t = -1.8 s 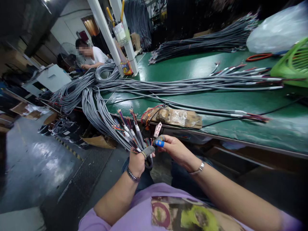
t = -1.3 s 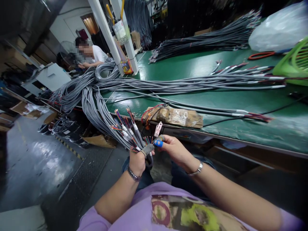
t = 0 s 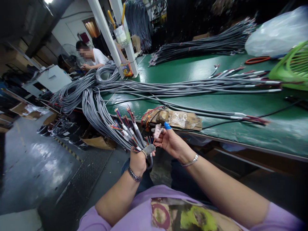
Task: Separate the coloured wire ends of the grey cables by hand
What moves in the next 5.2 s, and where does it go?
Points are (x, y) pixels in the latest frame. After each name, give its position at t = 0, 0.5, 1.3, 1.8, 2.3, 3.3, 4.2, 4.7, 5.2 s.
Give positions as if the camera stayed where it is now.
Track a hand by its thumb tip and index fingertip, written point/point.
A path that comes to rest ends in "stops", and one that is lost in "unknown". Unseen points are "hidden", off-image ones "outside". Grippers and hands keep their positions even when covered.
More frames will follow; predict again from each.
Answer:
left hand: (154, 144)/(152, 149) (154, 143)/(152, 150) (157, 142)/(154, 147) (151, 145)/(150, 150) (153, 139)/(152, 144) (152, 143)/(151, 149) (152, 151)/(151, 156) (151, 151)/(149, 156) (151, 151)/(149, 158)
right hand: (162, 123)/(156, 130) (162, 126)/(155, 132) (164, 122)/(156, 130) (162, 127)/(156, 131) (163, 126)/(155, 135) (165, 126)/(157, 134) (152, 149)/(153, 150) (157, 145)/(156, 149) (152, 153)/(154, 154)

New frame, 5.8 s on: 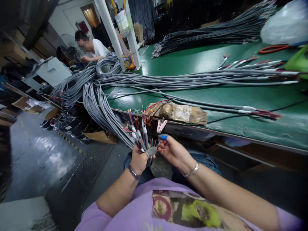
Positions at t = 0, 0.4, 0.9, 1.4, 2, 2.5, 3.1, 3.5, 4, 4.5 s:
bundle of grey cables with coloured wire ends: (139, 137) (137, 138) (134, 138) (130, 134) (133, 129) (131, 132) (137, 130) (140, 127) (133, 130) (124, 133)
left hand: (156, 147)/(154, 152) (155, 146)/(154, 152) (153, 144)/(152, 150) (152, 139)/(151, 144) (154, 134)/(153, 140) (153, 137)/(152, 143) (157, 136)/(156, 142) (160, 136)/(158, 142) (154, 142)/(152, 139) (145, 140)/(146, 136)
right hand: (161, 136)/(164, 138) (154, 145)/(157, 147) (155, 145)/(157, 147) (168, 124)/(160, 131) (163, 119)/(160, 124) (166, 117)/(158, 125) (162, 120)/(159, 126) (163, 120)/(157, 123) (170, 124)/(165, 130) (148, 156)/(148, 155)

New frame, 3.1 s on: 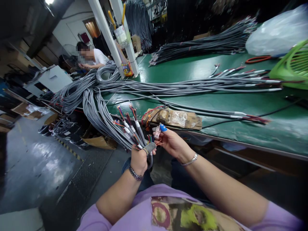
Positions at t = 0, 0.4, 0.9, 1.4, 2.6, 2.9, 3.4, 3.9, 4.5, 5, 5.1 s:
bundle of grey cables with coloured wire ends: (135, 135) (137, 132) (131, 136) (123, 139) (108, 139) (123, 142) (132, 142) (136, 140) (131, 139) (135, 139) (135, 139)
left hand: (155, 141)/(154, 147) (157, 141)/(155, 146) (152, 147)/(150, 144) (143, 145)/(144, 141) (123, 140)/(125, 140) (140, 152)/(139, 156) (150, 154)/(150, 150) (154, 151)/(151, 154) (150, 146)/(149, 154) (155, 150)/(153, 154) (155, 150)/(153, 155)
right hand: (159, 125)/(157, 131) (160, 126)/(155, 129) (167, 129)/(163, 135) (146, 162)/(146, 161) (151, 156)/(150, 154) (151, 155)/(148, 153) (148, 159)/(150, 163) (153, 151)/(154, 150) (154, 148)/(157, 151) (148, 146)/(150, 148) (149, 145)/(152, 149)

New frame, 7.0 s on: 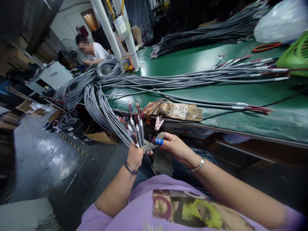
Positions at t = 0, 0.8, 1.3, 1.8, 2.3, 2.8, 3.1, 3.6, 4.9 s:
bundle of grey cables with coloured wire ends: (136, 132) (133, 133) (136, 133) (138, 134) (136, 134) (135, 124) (138, 121) (143, 122) (136, 128)
left hand: (154, 143)/(150, 150) (153, 145)/(149, 151) (154, 145)/(150, 149) (156, 145)/(152, 151) (155, 143)/(151, 148) (154, 136)/(151, 140) (157, 134)/(154, 141) (160, 137)/(156, 142) (156, 137)/(154, 143)
right hand: (155, 140)/(157, 141) (154, 142)/(154, 143) (158, 137)/(156, 140) (152, 142)/(153, 144) (154, 139)/(154, 142) (163, 119)/(161, 125) (163, 116)/(156, 124) (163, 114)/(158, 122) (163, 122)/(157, 130)

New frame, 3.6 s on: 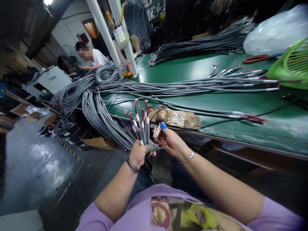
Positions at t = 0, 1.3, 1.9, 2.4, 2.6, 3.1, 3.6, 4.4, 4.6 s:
bundle of grey cables with coloured wire ends: (141, 130) (135, 136) (135, 140) (133, 132) (136, 130) (134, 137) (134, 132) (146, 141) (143, 140)
left hand: (159, 145)/(155, 150) (155, 145)/(152, 152) (155, 150)/(152, 157) (154, 141)/(152, 149) (156, 141)/(154, 149) (153, 146)/(152, 153) (154, 141)/(154, 148) (161, 156)/(158, 157) (158, 153)/(156, 154)
right hand: (161, 122)/(156, 129) (161, 130)/(155, 138) (154, 147)/(157, 150) (161, 124)/(155, 131) (160, 123)/(156, 132) (159, 124)/(155, 131) (159, 123)/(154, 129) (152, 151)/(153, 151) (156, 143)/(154, 148)

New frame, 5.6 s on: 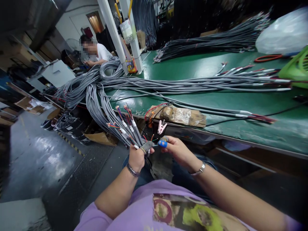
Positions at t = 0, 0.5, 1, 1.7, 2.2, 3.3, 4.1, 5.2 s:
bundle of grey cables with coloured wire ends: (131, 135) (139, 127) (144, 126) (137, 134) (130, 134) (138, 130) (132, 133) (136, 134)
left hand: (152, 141)/(150, 146) (159, 138)/(158, 143) (162, 139)/(159, 144) (155, 143)/(154, 149) (152, 140)/(151, 144) (159, 137)/(157, 142) (155, 138)/(155, 144) (157, 138)/(157, 143)
right hand: (159, 142)/(163, 146) (166, 122)/(161, 132) (168, 119)/(160, 127) (160, 143)/(160, 144) (159, 144)/(162, 146) (165, 120)/(159, 125) (167, 122)/(160, 129) (168, 119)/(160, 126)

